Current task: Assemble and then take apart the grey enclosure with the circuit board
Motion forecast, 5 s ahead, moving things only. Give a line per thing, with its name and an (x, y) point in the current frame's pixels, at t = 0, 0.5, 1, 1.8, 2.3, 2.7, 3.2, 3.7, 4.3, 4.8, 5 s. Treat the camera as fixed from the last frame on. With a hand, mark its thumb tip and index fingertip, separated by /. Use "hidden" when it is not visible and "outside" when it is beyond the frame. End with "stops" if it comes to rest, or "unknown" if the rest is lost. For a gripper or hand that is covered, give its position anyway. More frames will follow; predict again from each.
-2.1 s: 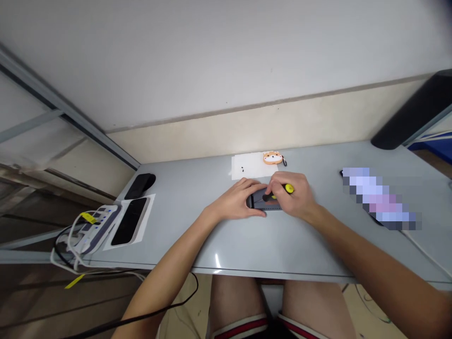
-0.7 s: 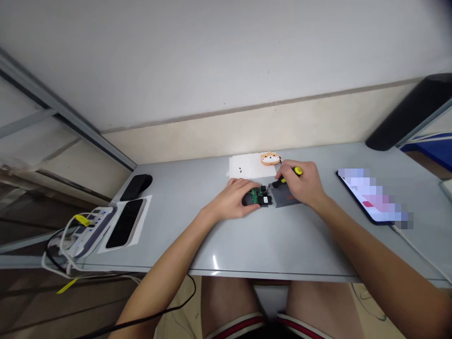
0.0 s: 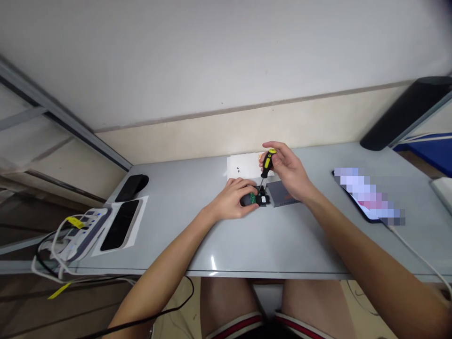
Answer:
right hand: (268, 153)/(263, 151) (268, 144)/(268, 153) (276, 137)/(270, 153) (273, 141)/(275, 154) (274, 144)/(277, 155) (277, 141)/(275, 153) (275, 142)/(273, 152) (281, 137)/(274, 157) (279, 138)/(272, 160) (277, 138)/(269, 163) (274, 140)/(268, 164)

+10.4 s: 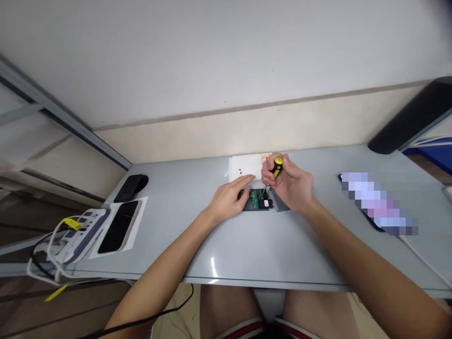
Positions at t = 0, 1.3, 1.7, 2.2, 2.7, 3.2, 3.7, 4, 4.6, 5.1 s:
yellow and black screwdriver: (276, 170) (285, 164) (289, 163) (304, 156) (307, 156) (282, 163) (260, 173) (260, 172) (255, 171) (254, 165)
grey enclosure lid with orange lettering: (287, 199) (287, 199) (287, 199) (287, 199) (287, 199) (287, 199) (295, 196) stops
tiny black screw: hidden (262, 193) (261, 194) (255, 174) (265, 171) (264, 172) hidden hidden hidden hidden
left hand: (247, 188)/(257, 178) (257, 194)/(260, 191) (259, 195)/(257, 196) (250, 174)/(250, 179) (259, 174)/(260, 177) (237, 188)/(240, 192) stops
right hand: (282, 147)/(275, 170) (298, 138)/(294, 157) (302, 136)/(296, 156) (328, 126)/(308, 152) (324, 131)/(302, 152) (305, 135)/(288, 157) (272, 154)/(264, 166) (272, 155)/(263, 167) (259, 151)/(252, 165) (259, 141)/(256, 154)

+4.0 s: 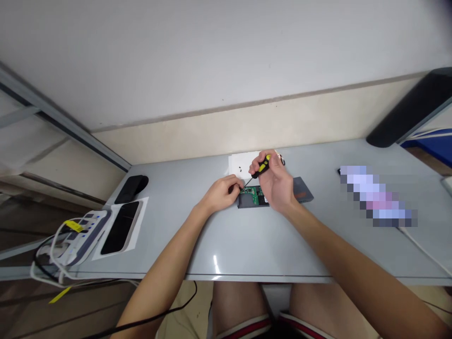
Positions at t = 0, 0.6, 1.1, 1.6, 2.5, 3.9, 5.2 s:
yellow and black screwdriver: (260, 169) (255, 167) (253, 162) stops
right hand: (271, 151)/(263, 163) (258, 147)/(252, 162) (258, 137)/(255, 150) (265, 132)/(253, 153) (257, 134)/(252, 152) (264, 132)/(254, 151) (257, 139)/(257, 153)

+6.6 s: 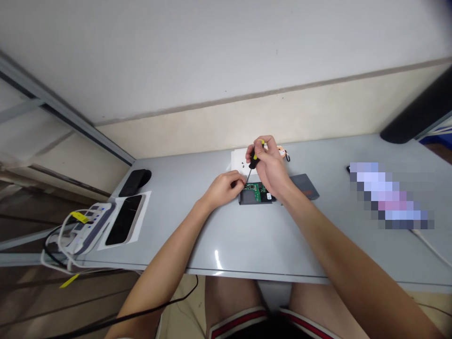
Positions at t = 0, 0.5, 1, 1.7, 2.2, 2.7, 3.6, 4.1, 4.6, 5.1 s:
right hand: (251, 137)/(257, 145) (264, 132)/(255, 148) (265, 131)/(256, 148) (261, 136)/(255, 150) (260, 137)/(254, 150) (260, 136)/(254, 150) (260, 136)/(255, 151) (261, 134)/(255, 151) (262, 134)/(255, 151) (269, 132)/(261, 146)

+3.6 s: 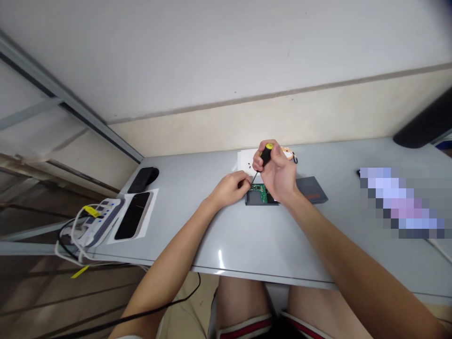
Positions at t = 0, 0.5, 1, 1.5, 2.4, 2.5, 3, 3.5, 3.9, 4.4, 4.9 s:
yellow and black screwdriver: (264, 158) (265, 157) (266, 157) (271, 155) (306, 140) (310, 138) (297, 164) (298, 169) (297, 167) (292, 167) (290, 169)
grey enclosure lid with orange lettering: (309, 190) (309, 190) (309, 190) (309, 190) (309, 190) (309, 190) (309, 190) (309, 190) (309, 190) (301, 187) (298, 189)
grey enclosure base tray: (261, 195) (260, 194) (261, 195) (261, 194) (260, 194) (260, 194) (257, 190) (259, 188) (255, 187) (257, 189) (254, 188)
green circuit board: (264, 194) (264, 194) (264, 193) (265, 194) (264, 193) (264, 193) (263, 187) (267, 186) (277, 216) (275, 213) (275, 213)
tiny black screw: hidden hidden hidden (253, 184) (264, 166) stops
left hand: (246, 183)/(249, 189) (246, 183)/(249, 189) (246, 182)/(249, 189) (250, 185)/(252, 187) (261, 166)/(263, 170) (264, 169)/(265, 171) (270, 197)/(270, 179) (276, 199)/(276, 174) (290, 232)/(288, 208) (266, 191)/(266, 192) (242, 180)/(247, 183)
right hand: (271, 137)/(264, 152) (272, 136)/(264, 152) (273, 136)/(264, 152) (280, 133)/(271, 148) (326, 114)/(308, 131) (328, 112)/(309, 130) (288, 174)/(283, 166) (291, 184)/(284, 168) (288, 181)/(281, 166) (284, 179)/(278, 168) (279, 179)/(278, 170)

